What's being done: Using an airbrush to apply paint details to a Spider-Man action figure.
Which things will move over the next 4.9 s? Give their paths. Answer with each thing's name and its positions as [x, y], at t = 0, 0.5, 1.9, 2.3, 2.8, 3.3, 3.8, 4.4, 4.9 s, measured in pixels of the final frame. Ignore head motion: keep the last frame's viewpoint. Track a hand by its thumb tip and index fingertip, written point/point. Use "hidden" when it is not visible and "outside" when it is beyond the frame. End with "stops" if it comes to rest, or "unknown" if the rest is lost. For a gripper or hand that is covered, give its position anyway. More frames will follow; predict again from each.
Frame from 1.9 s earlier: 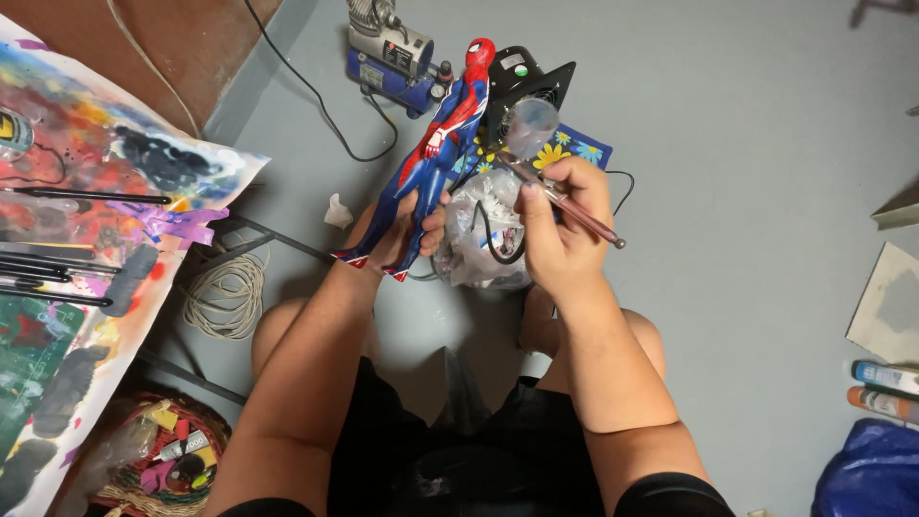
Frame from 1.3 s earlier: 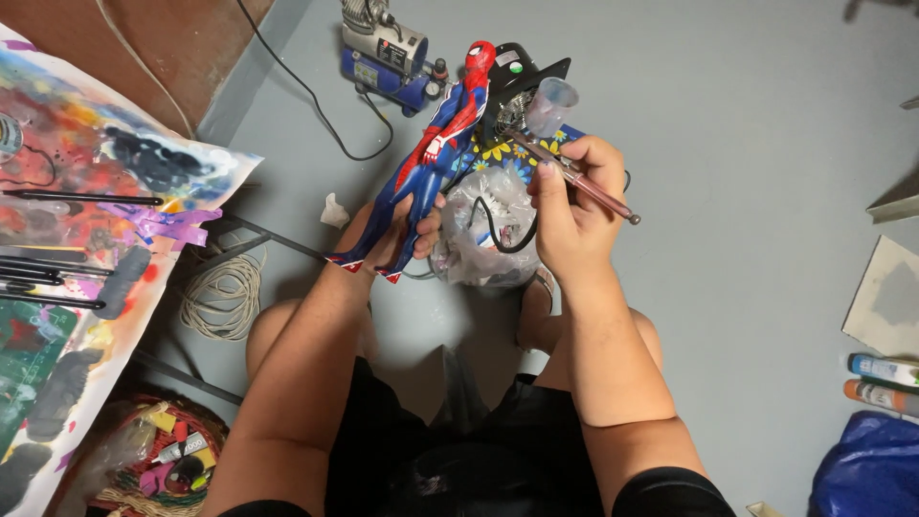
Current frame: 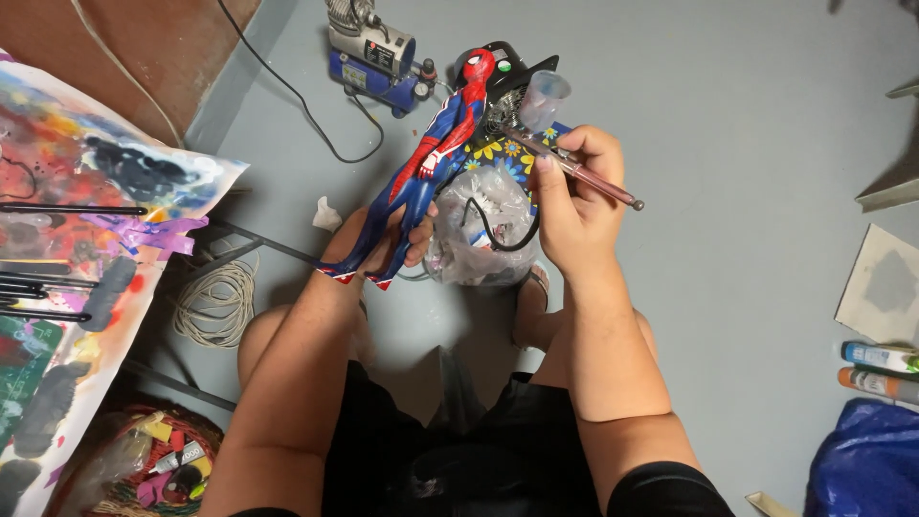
Spider-Man action figure: [428, 161] [418, 151] [391, 131] [398, 139] [409, 146] stops
airbrush with clear paint cup: [566, 164] [556, 162] [546, 169] [526, 185] [502, 196] [511, 176] [507, 184] [501, 192] [519, 179]
left hand: [400, 208]/[432, 214] [395, 200]/[428, 201] [380, 186]/[418, 183] [389, 193]/[424, 189] [399, 200]/[432, 198] stops
right hand: [547, 154]/[562, 144] [535, 153]/[550, 142] [526, 163]/[544, 141] [506, 175]/[517, 159] [488, 189]/[500, 178] [499, 168]/[507, 157] [494, 177]/[504, 167] [485, 185]/[497, 173] [502, 171]/[512, 146]

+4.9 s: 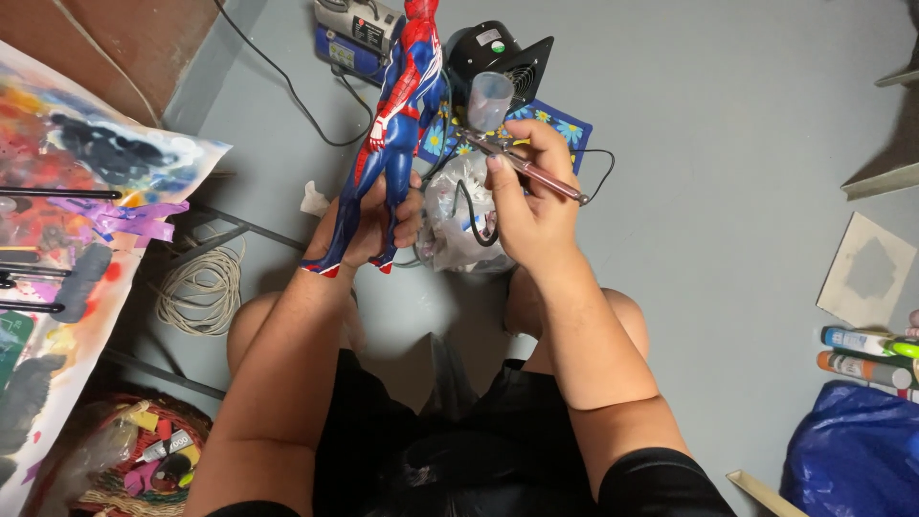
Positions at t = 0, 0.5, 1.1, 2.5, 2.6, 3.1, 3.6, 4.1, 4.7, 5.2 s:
Spider-Man action figure: [398, 122] [396, 117] [404, 109] [397, 99] [397, 99] [404, 95] [409, 96] [412, 98] [415, 99] [420, 102]
airbrush with clear paint cup: [517, 164] [536, 153] [527, 176] [527, 163] [524, 165] [490, 180] [489, 181] [489, 180] [490, 182] [483, 183]
left hand: [385, 183]/[419, 181] [385, 190]/[417, 178] [381, 166]/[403, 157] [393, 170]/[405, 156] [395, 174]/[405, 157] [399, 172]/[408, 162] [404, 173]/[411, 165] stops
right hand: [500, 156]/[511, 129] [521, 144]/[535, 121] [509, 167]/[520, 154] [507, 155]/[515, 131] [506, 156]/[512, 135] [473, 164]/[484, 154] [470, 166]/[482, 157] [470, 165]/[483, 156] [472, 166]/[483, 158] [466, 167]/[477, 160]

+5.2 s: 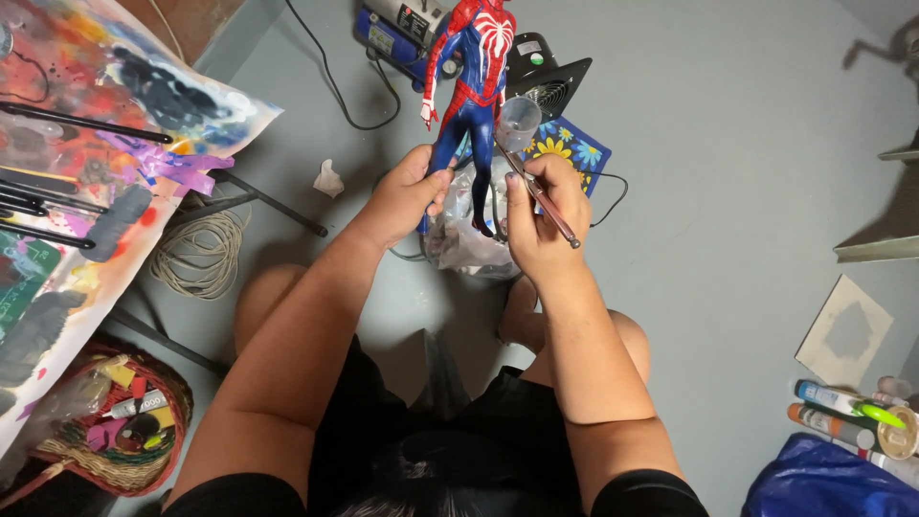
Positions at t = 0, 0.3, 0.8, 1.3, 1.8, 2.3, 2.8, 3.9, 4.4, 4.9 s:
Spider-Man action figure: [474, 101] [474, 103] [473, 101] [474, 102] [474, 105] [479, 109] [482, 111] [442, 73] [433, 69] [444, 70]
airbrush with clear paint cup: [534, 190] [534, 190] [532, 190] [527, 188] [537, 190] [533, 187] [540, 181] [605, 193] [639, 194] [661, 196]
left hand: [444, 173]/[455, 164] [444, 173]/[454, 165] [445, 171]/[453, 164] [447, 172]/[452, 164] [450, 175]/[440, 155] [447, 173]/[438, 151] [447, 173]/[435, 150] [427, 154]/[434, 142] [416, 153]/[423, 142] [417, 158]/[398, 126]
right hand: [520, 171]/[532, 166] [520, 172]/[530, 168] [515, 173]/[524, 166] [514, 173]/[523, 168] [523, 175]/[536, 170] [522, 171]/[533, 169] [529, 167]/[541, 163] [584, 177]/[603, 176] [622, 181]/[649, 169] [646, 181]/[674, 163]

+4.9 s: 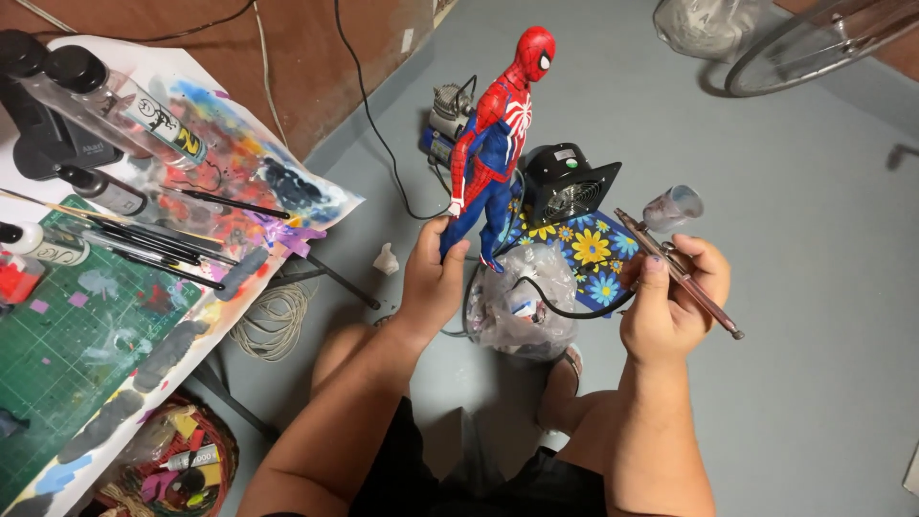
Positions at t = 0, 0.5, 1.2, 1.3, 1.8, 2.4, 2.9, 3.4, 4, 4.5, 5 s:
Spider-Man action figure: [488, 172] [485, 175] [501, 182] [496, 180] [496, 184] [494, 182] [480, 168] [471, 143] [472, 146] [479, 158] [483, 167]
airbrush with clear paint cup: [671, 269] [679, 272] [717, 292] [721, 294] [738, 308] [739, 311] [707, 288] [621, 279] [567, 266] [559, 252] [554, 258]
left hand: [464, 237]/[451, 213] [458, 237]/[446, 211] [470, 238]/[462, 221] [472, 237]/[476, 227] [473, 236]/[490, 240] [472, 234]/[489, 240] [465, 230]/[478, 222] [458, 223]/[465, 210] [458, 217]/[465, 213] [462, 224]/[463, 211] [464, 225]/[465, 211]
right hand: [655, 256]/[678, 242] [665, 259]/[685, 244] [702, 275]/[725, 261] [705, 277]/[729, 263] [720, 289]/[743, 275] [721, 291]/[743, 278] [689, 272]/[709, 258] [607, 268]/[618, 250] [552, 258]/[560, 246] [546, 246]/[559, 236] [538, 251]/[550, 240]

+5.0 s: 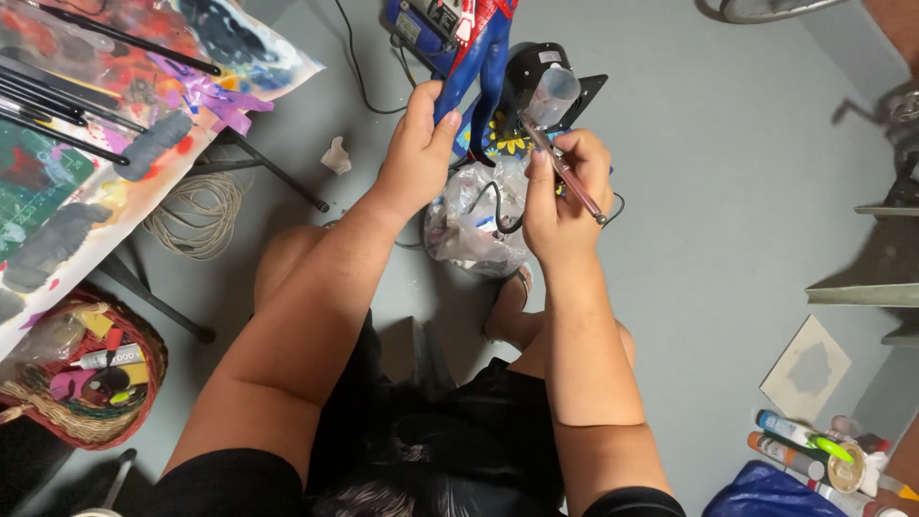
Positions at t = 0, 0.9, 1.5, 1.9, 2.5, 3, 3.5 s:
Spider-Man action figure: [482, 40] [475, 63] [472, 72] [482, 60] [491, 54] stops
airbrush with clear paint cup: [560, 167] [542, 171] [534, 171] [569, 156] [590, 162] [601, 165] [605, 177]
left hand: [451, 115]/[453, 97] [452, 117]/[448, 96] [450, 116]/[447, 95] [453, 115]/[455, 101] [452, 116]/[465, 112] [454, 116]/[470, 106] [459, 114]/[474, 107]
right hand: [544, 155]/[559, 144] [529, 162]/[541, 154] [519, 164]/[532, 154] [555, 147]/[574, 136] [574, 152]/[593, 141] [583, 155]/[605, 143] [589, 163]/[603, 157]

